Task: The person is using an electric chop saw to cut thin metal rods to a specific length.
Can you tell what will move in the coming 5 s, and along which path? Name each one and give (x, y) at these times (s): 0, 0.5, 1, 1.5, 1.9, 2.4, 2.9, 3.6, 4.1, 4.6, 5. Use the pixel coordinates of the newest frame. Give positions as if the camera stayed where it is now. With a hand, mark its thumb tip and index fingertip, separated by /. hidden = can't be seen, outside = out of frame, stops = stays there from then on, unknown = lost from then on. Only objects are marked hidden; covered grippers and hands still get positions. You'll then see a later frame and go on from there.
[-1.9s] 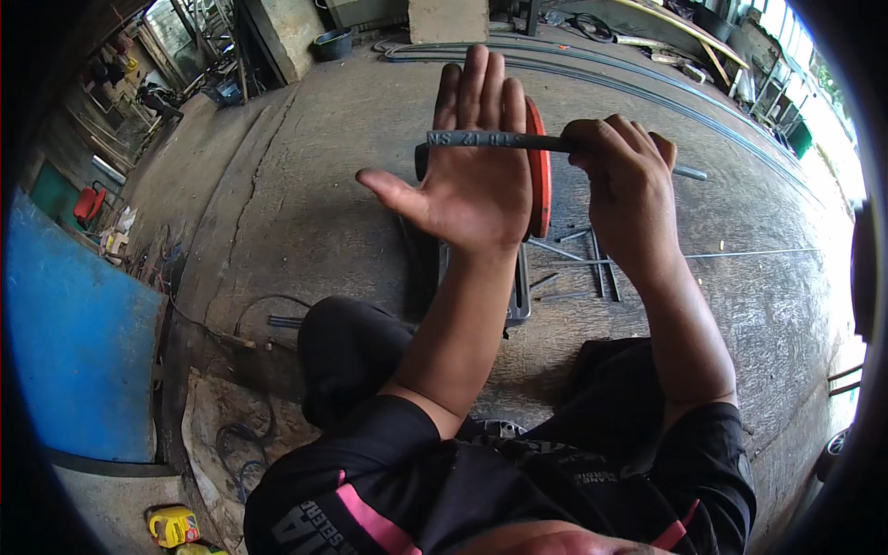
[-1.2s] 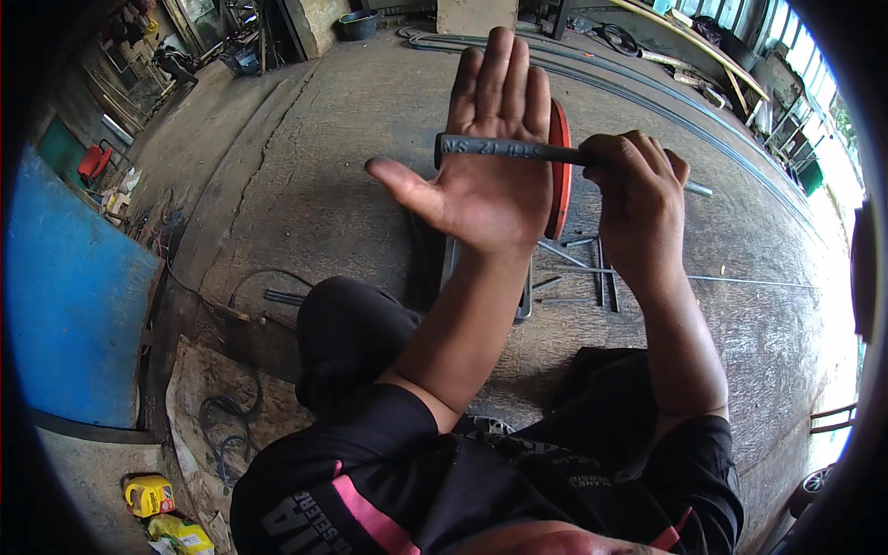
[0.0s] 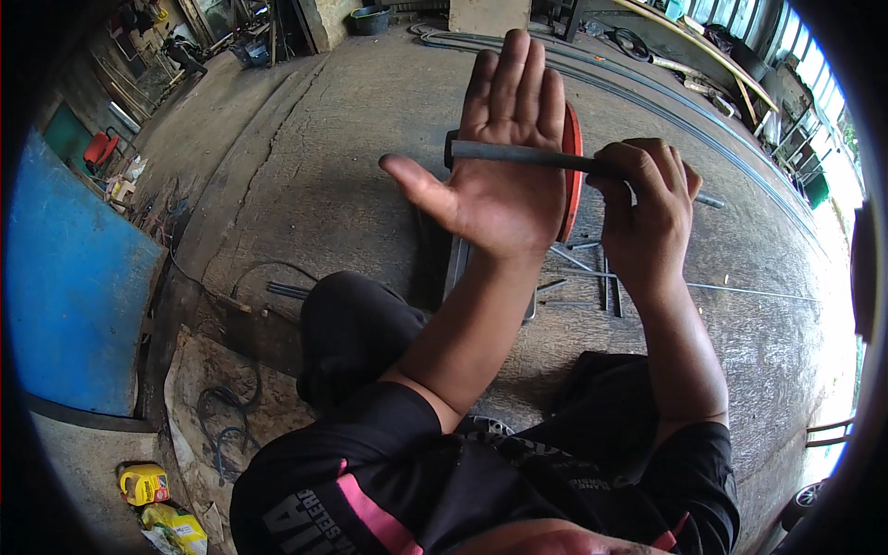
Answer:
short grey steel rod with stamped lettering: (588, 165) (752, 142) (610, 143) (580, 149) (576, 145) (580, 118) (452, 38) (296, 196) (293, 274) (312, 292) (313, 290)
right hand: (609, 173)/(610, 163) (765, 123)/(757, 112) (673, 146)/(659, 145) (641, 153)/(623, 147) (635, 147)/(618, 140) (622, 118)/(608, 120) (481, 19)/(455, 40) (321, 218)/(325, 203) (315, 266)/(320, 258) (360, 277)/(366, 274) (364, 282)/(369, 278)

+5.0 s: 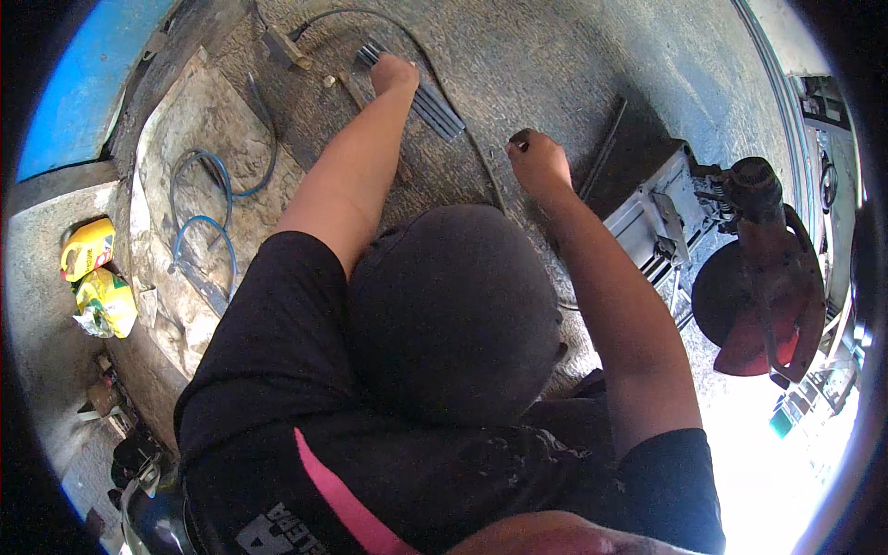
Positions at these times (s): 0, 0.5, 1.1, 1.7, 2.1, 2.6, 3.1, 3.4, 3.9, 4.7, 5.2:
black power cord: (463, 122) (463, 122) (503, 102) (501, 106) (500, 105) (498, 109) (498, 108) (495, 106) (495, 107) (494, 103) (531, 139)
left hand: (411, 63)/(387, 60) (418, 71)/(392, 63) (439, 91)/(398, 62) (444, 91)/(405, 64) (435, 87)/(400, 63) (430, 85)/(399, 66) (432, 87)/(408, 67) (431, 89)/(408, 71) (404, 75)/(382, 72) (391, 80)/(375, 84) (490, 67)/(487, 72)
right hand: (511, 148)/(517, 144) (504, 164)/(508, 156) (536, 183)/(538, 184) (530, 197)/(534, 188) (529, 197)/(533, 184) (525, 198)/(531, 185) (523, 193)/(527, 184) (519, 193)/(525, 184) (515, 193)/(520, 184) (511, 188)/(516, 180) (554, 129)/(548, 131)

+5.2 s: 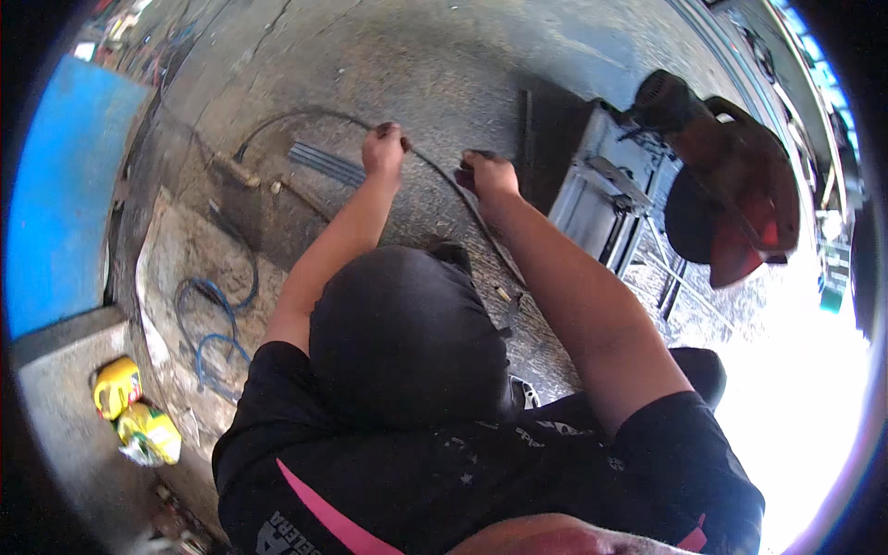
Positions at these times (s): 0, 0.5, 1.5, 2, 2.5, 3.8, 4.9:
short steel rod: (524, 139) (524, 139) (514, 137) (503, 133) (512, 145) (569, 87) (777, 309)
short steel rod: (531, 142) (531, 142) (531, 142) (531, 142) (522, 162) (590, 108) (772, 306)
left hand: (396, 124)/(396, 128) (549, 52)/(536, 58) (508, 163)/(495, 164) (496, 134)/(499, 149) (524, 173)/(503, 169) (573, 118)/(575, 107) (758, 333)/(755, 331)
right hand: (467, 151)/(465, 156) (540, 165)/(535, 169) (531, 220)/(526, 224) (526, 206)/(522, 214) (547, 197)/(544, 195) (594, 155)/(594, 142) (764, 337)/(763, 321)

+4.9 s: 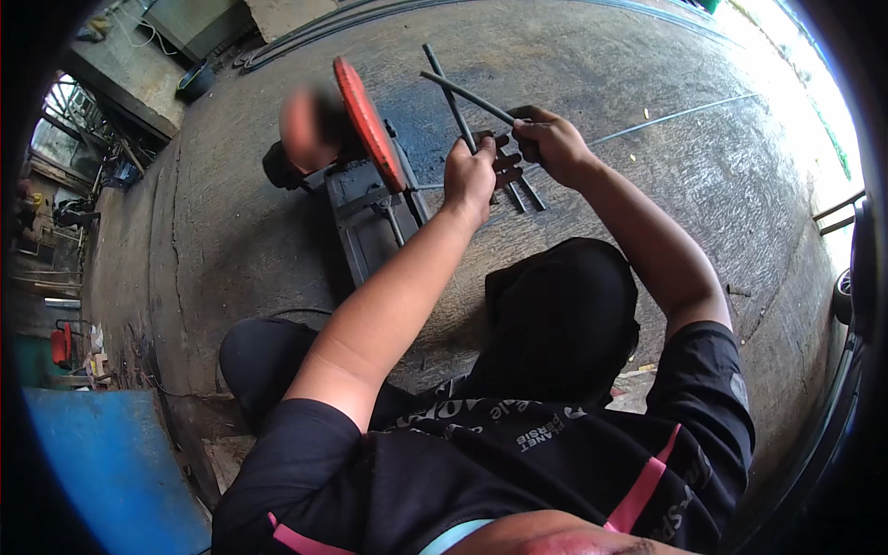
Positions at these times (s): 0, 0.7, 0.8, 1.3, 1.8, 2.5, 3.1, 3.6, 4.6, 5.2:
short steel rod: (455, 110) (471, 175) (464, 175) (464, 176) (456, 184) (478, 195) (434, 253) (354, 249) (361, 211) (371, 207)
short steel rod: (481, 104) (543, 191) (544, 189) (538, 183) (525, 174) stops
left hand: (489, 138)/(496, 139) (473, 221)/(476, 224) (468, 220)/(471, 224) (465, 223)/(467, 225) (456, 230)/(458, 231) (469, 215)/(475, 220) (415, 257)/(417, 261) (330, 255)/(336, 254) (327, 227)/(329, 231) (343, 224)/(347, 222)
right hand: (519, 123)/(506, 118) (553, 203)/(552, 201) (556, 204)/(555, 197) (551, 195)/(550, 195) (541, 186)/(538, 183) (490, 159)/(490, 175) (480, 220)/(475, 223) (389, 223)/(384, 231) (362, 244)/(360, 246) (365, 255)/(359, 249)

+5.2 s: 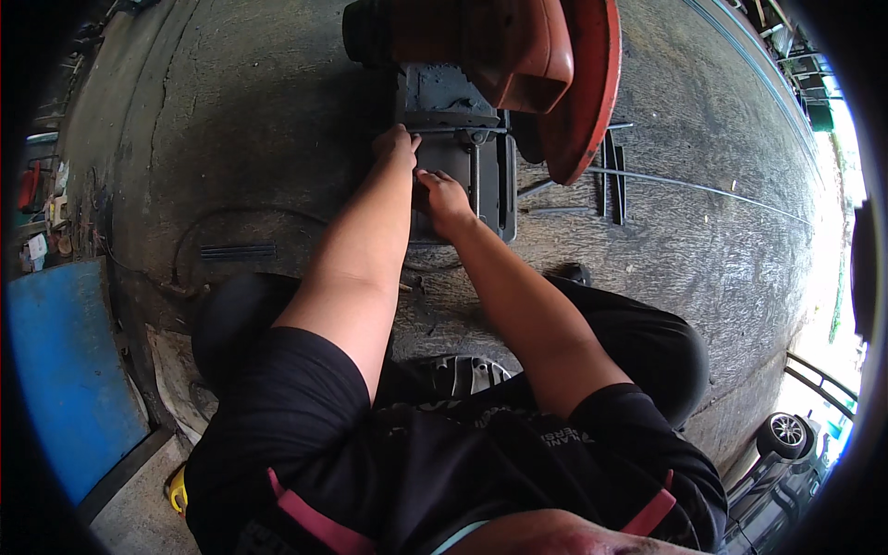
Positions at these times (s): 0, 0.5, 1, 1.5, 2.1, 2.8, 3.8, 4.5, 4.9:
short steel rod: (559, 154) (559, 154) (559, 154) (559, 154) (560, 151) (586, 139) (464, 173) (446, 144) (444, 143)
left hand: (398, 126)/(401, 124) (408, 125)/(410, 124) (388, 125)/(390, 125) (375, 126)/(385, 129) (368, 138)/(375, 140) (371, 138)/(378, 141) (361, 152)/(373, 152) (369, 196)/(373, 196) (371, 193)/(375, 193)
right hand: (419, 184)/(412, 171) (413, 203)/(412, 175) (414, 187)/(409, 191) (491, 212)/(493, 227) (540, 135)/(540, 150) (576, 131)/(574, 136) (465, 165)/(465, 161) (434, 140)/(431, 135) (427, 148)/(427, 138)

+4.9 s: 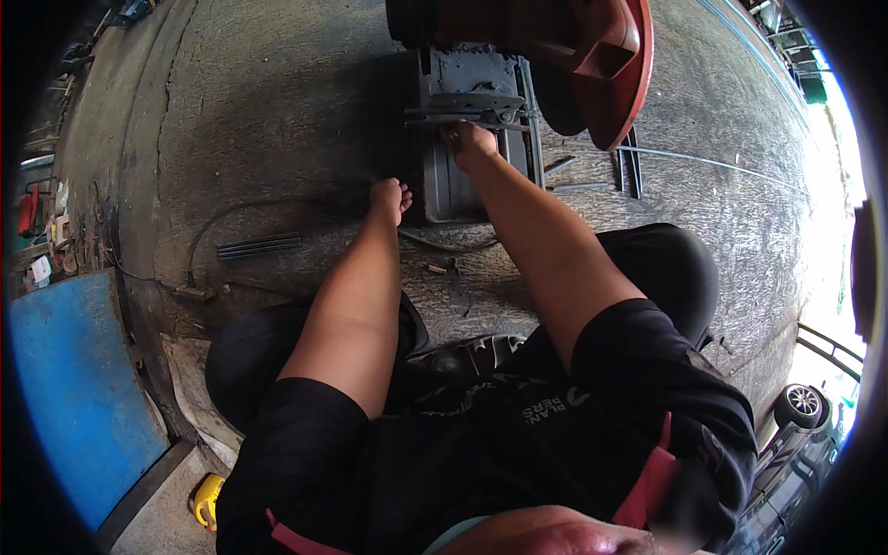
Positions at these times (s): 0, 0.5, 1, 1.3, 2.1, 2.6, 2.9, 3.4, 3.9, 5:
short steel rod: (469, 125) (522, 143) (622, 185) (650, 186) (622, 171) stops
thin steel rod offcut: (583, 186) (583, 186) (583, 186) (583, 186) (583, 186) (602, 171) (617, 151) (628, 154) stops
left hand: (396, 179)/(400, 179) (415, 157)/(420, 159) (407, 163)/(404, 168) (399, 165)/(392, 169) (402, 163)/(394, 168) (403, 162)/(395, 167) (404, 161)/(396, 166) (405, 159)/(399, 164) (402, 161)/(395, 166) (416, 154)/(411, 157)
right hand: (448, 133)/(446, 124) (511, 137)/(504, 136) (598, 188)/(602, 187) (630, 187)/(629, 187) (614, 185)/(617, 184) (577, 178)/(579, 187) (597, 166)/(601, 164) (555, 164)/(557, 170) (581, 139)/(583, 149) (577, 136)/(571, 138)

